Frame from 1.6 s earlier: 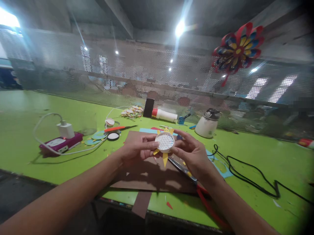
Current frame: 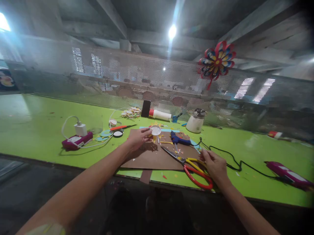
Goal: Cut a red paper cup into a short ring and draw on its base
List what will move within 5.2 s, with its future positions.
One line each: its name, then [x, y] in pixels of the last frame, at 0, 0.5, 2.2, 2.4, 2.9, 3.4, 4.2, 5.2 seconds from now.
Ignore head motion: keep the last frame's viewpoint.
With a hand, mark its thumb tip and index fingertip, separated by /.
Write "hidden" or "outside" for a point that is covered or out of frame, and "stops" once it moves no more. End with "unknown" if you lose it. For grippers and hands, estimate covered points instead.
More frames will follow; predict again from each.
white cup-base sunflower with yellow petals: [156, 131] [153, 129] hidden hidden [134, 106] hidden hidden hidden

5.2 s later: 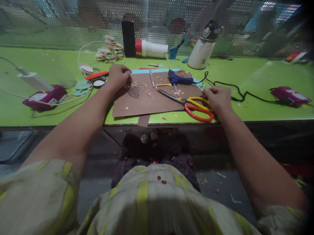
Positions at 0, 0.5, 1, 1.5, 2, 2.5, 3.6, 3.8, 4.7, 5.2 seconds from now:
left hand: [131, 71]/[132, 75] [132, 74]/[133, 77] [131, 74]/[132, 77] [131, 75]/[131, 78] [132, 76]/[132, 78] [132, 77]/[133, 78] stops

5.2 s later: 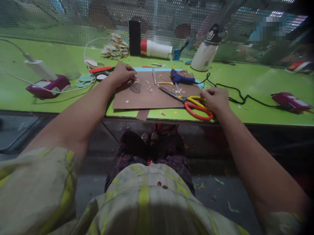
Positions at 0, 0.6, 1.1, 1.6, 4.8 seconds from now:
long stack of red and white paper cups: [159, 50] [159, 50] [159, 50] [159, 50] [161, 44]
left hand: [135, 74]/[136, 75] [135, 74]/[136, 75] [135, 74]/[136, 75] [134, 75]/[135, 77] [157, 38]/[155, 35]
right hand: [203, 93]/[200, 95] [203, 93]/[200, 95] [203, 92]/[200, 95] [202, 92]/[201, 98] [167, 40]/[167, 43]

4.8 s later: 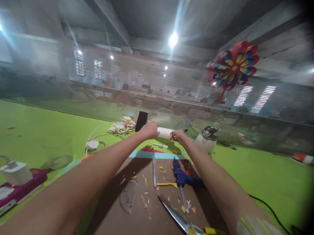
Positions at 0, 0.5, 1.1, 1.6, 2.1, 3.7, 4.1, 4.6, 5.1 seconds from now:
long stack of red and white paper cups: [164, 133] [166, 136] [169, 139] [161, 153] [161, 150] [147, 164] [146, 164] [168, 139] [160, 132]
red paper cup: hidden hidden hidden hidden hidden [135, 164] [130, 165] [119, 169] [127, 178]
left hand: [161, 132]/[159, 128] [146, 139]/[145, 135] [161, 140]/[159, 131] [158, 161]/[158, 152] [156, 159]/[158, 148] [149, 160]/[152, 160] [143, 162]/[149, 159] [131, 163]/[135, 148] [133, 187]/[138, 162]

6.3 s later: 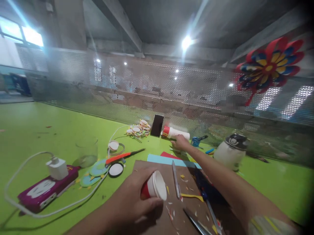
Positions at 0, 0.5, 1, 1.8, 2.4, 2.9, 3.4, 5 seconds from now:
red paper cup: [151, 187] [148, 175] [169, 205] outside outside [159, 172] hidden hidden
red paper cup: [159, 186] [156, 180] [200, 232] hidden hidden [213, 187] [214, 180] [169, 177]
left hand: [158, 202]/[160, 171] [156, 191]/[156, 162] [193, 221]/[180, 182] unknown

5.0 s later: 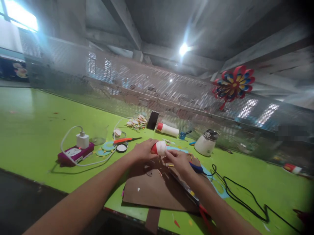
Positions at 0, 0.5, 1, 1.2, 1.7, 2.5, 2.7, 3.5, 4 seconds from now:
red paper cup: hidden [144, 142] [138, 139] [140, 140] [137, 142] [132, 144] stops
red paper cup: [162, 148] [147, 141] [141, 138] [143, 138] hidden hidden hidden [145, 140] [145, 140]
black smartphone: [153, 120] [153, 120] [153, 120] [154, 117] [153, 117] [154, 116] [154, 114] [168, 145] [165, 148]
right hand: [164, 150]/[163, 153] [161, 143]/[161, 143] [151, 122]/[154, 121] [150, 120]/[153, 119] [150, 119]/[154, 118] [150, 118]/[154, 117] [152, 113]/[155, 112] [164, 149]/[178, 131] [169, 157]/[183, 134]

